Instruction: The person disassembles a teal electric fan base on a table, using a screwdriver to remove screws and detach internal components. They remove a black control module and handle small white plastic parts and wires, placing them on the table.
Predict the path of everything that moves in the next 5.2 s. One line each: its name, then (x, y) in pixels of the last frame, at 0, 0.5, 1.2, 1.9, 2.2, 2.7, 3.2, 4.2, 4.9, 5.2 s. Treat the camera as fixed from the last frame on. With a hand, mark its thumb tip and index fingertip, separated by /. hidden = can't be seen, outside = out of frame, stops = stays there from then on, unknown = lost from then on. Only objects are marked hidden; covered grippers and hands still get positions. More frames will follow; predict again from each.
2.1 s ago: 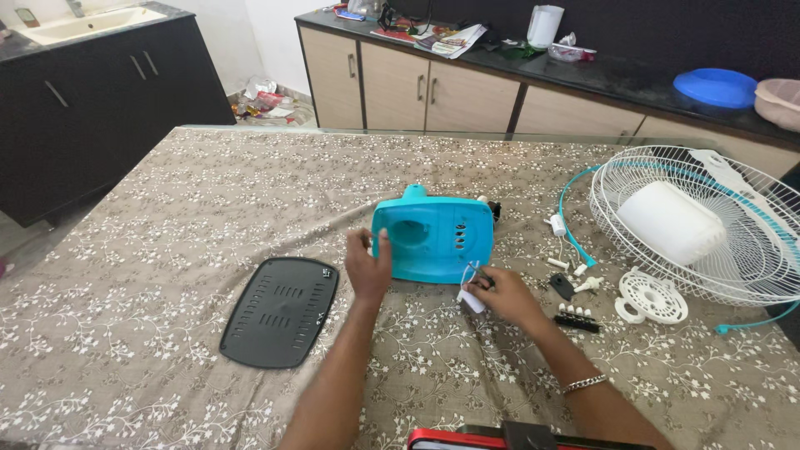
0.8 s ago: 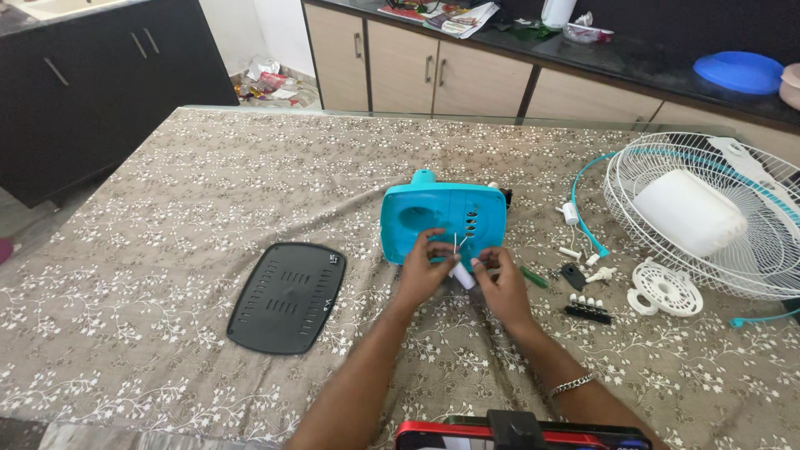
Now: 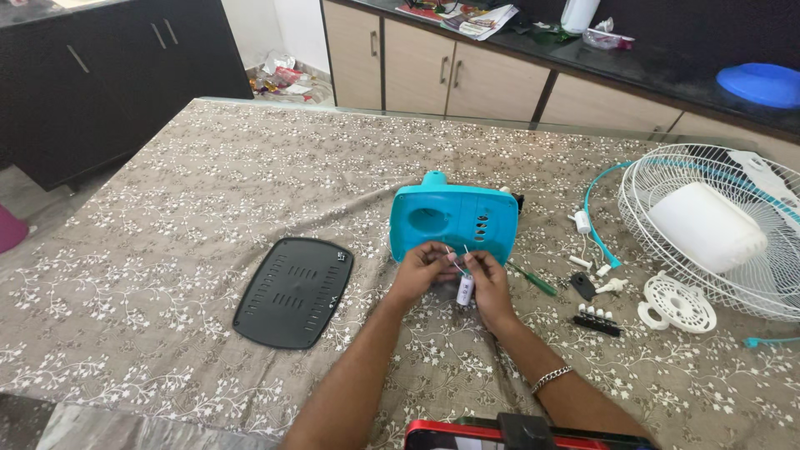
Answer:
white cylindrical capacitor with wires: (465, 290) (475, 279) (473, 272) (470, 277) (470, 279) (474, 277) stops
left hand: (449, 257)/(450, 253) (454, 268)/(455, 244) (448, 263)/(451, 256) (451, 272)/(455, 262) (451, 272)/(451, 264) (454, 272)/(454, 254) (450, 271)/(453, 261) (452, 272)/(454, 264) (444, 266)/(449, 259) (453, 268)/(458, 267)
right hand: (469, 257)/(463, 258) (467, 264)/(464, 261) (466, 265)/(465, 264) (462, 273)/(462, 266) (460, 273)/(460, 269) (466, 268)/(466, 265) (463, 270)/(461, 266) (464, 275)/(466, 267) stops

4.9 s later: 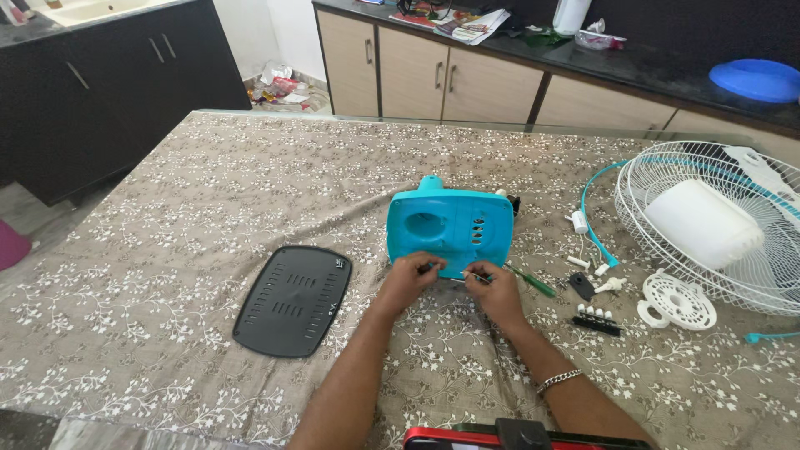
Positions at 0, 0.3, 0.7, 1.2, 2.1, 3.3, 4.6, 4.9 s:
white cylindrical capacitor with wires: (476, 281) (473, 281) (473, 284) (472, 284) (472, 283) (473, 283) (485, 311) (477, 287)

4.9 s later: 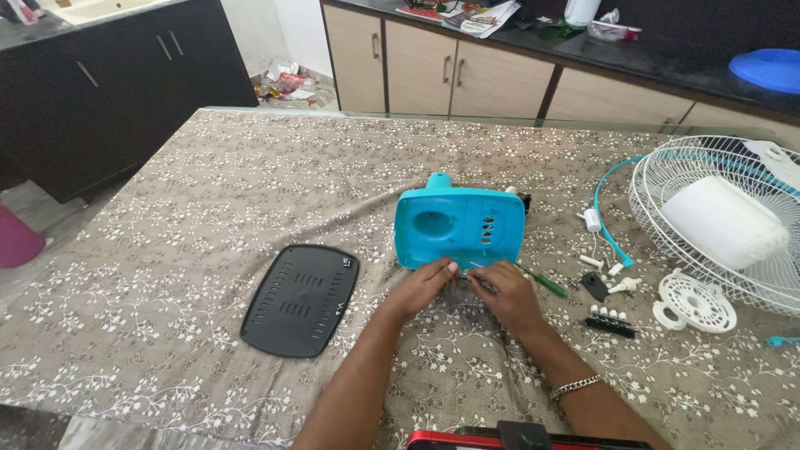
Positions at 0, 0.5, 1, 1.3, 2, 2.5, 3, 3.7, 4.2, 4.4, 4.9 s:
white cylindrical capacitor with wires: (485, 288) (485, 285) (485, 285) (482, 283) (483, 284) (491, 315) (482, 285) (495, 310) (478, 285) stops

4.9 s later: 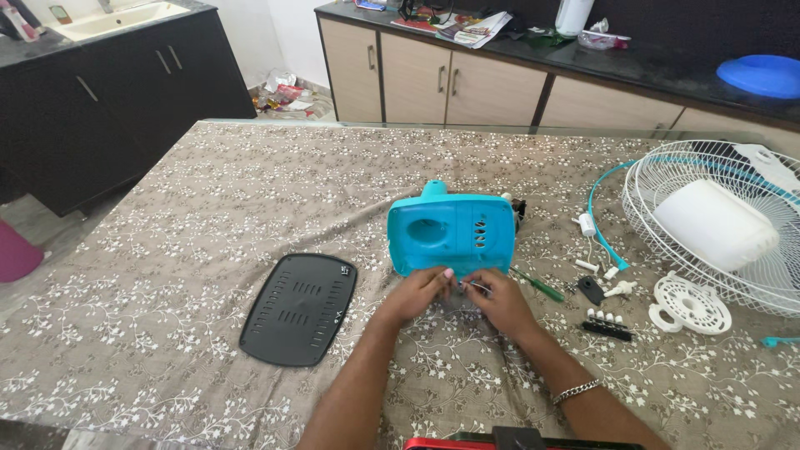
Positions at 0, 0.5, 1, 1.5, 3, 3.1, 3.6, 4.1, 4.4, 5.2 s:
white cylindrical capacitor with wires: (481, 291) (499, 319) (495, 302) (480, 311) (498, 282) (498, 282) (486, 289) (499, 282) (494, 287) (484, 289)
left hand: (449, 274)/(452, 287) (455, 288)/(455, 282) (456, 279)/(452, 265) (459, 284)/(462, 277) (443, 270)/(442, 262) (445, 271)/(445, 260) (452, 283)/(455, 274) (437, 268)/(439, 259) (458, 285)/(463, 268) (449, 277)/(453, 272)
right hand: (467, 289)/(467, 281) (468, 285)/(462, 288) (488, 263)/(484, 265) (463, 287)/(462, 274) (479, 273)/(478, 269) (479, 273)/(478, 270) (466, 287)/(465, 277) (482, 274)/(481, 269) (472, 287)/(475, 275) (469, 282)/(465, 283)

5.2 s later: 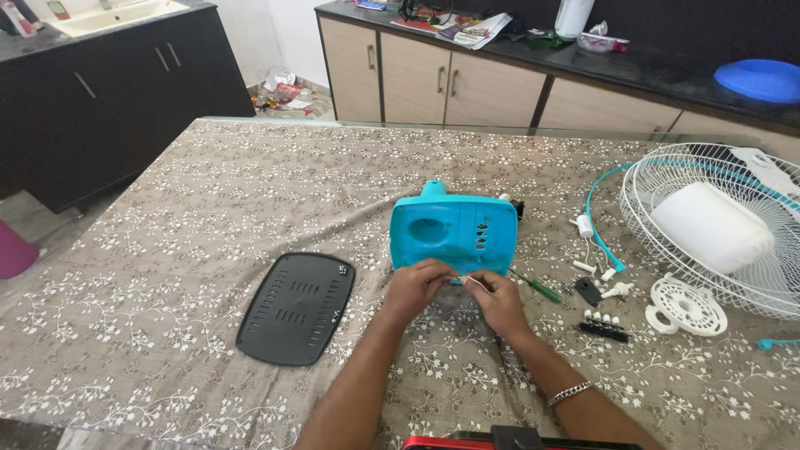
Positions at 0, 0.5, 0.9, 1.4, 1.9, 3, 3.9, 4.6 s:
white cylindrical capacitor with wires: (482, 290) (486, 294) (482, 297) (488, 314) (480, 295) stops
left hand: (448, 278)/(452, 273) (450, 275)/(464, 282) (457, 290)/(458, 289) (454, 283)/(456, 274) (451, 277)/(455, 289) (454, 284)/(457, 289) (455, 283)/(456, 288) (454, 288)/(450, 292)
right hand: (468, 283)/(463, 283) (472, 293)/(478, 283) (466, 299)/(469, 286) (471, 280)/(466, 285) (466, 297)/(469, 284) stops

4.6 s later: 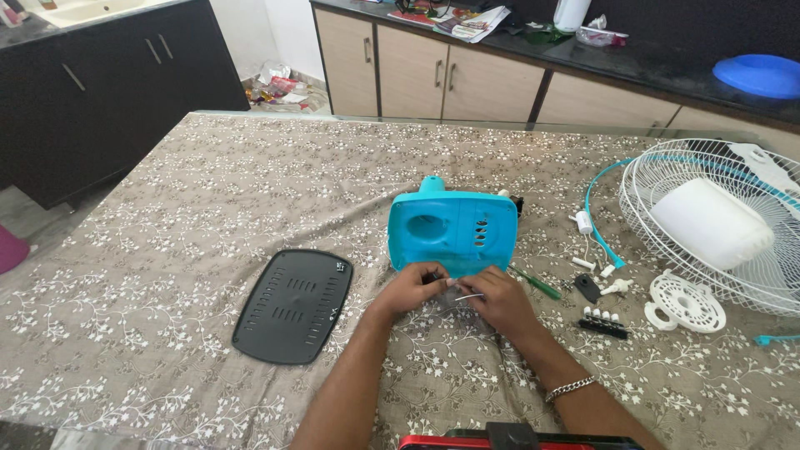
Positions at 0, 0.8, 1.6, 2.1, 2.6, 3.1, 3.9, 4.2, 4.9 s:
white cylindrical capacitor with wires: (474, 294) (479, 291) (485, 309) (478, 290) (484, 310) (479, 291) (488, 283) (479, 291) (489, 281)
left hand: (451, 284)/(448, 287) (445, 267)/(450, 279) (449, 273)/(451, 267) (451, 278)/(453, 283) (449, 272)/(450, 264) (450, 276)/(454, 284) (453, 272)/(453, 266) (454, 278)/(452, 282) (452, 272)/(457, 272)
right hand: (462, 293)/(464, 282) (464, 286)/(468, 277) (467, 278)/(462, 277) (463, 293)/(465, 280) (468, 275)/(464, 276) (465, 288)/(467, 277) (469, 283)/(470, 274) (464, 289)/(468, 277) (468, 279)/(471, 274)

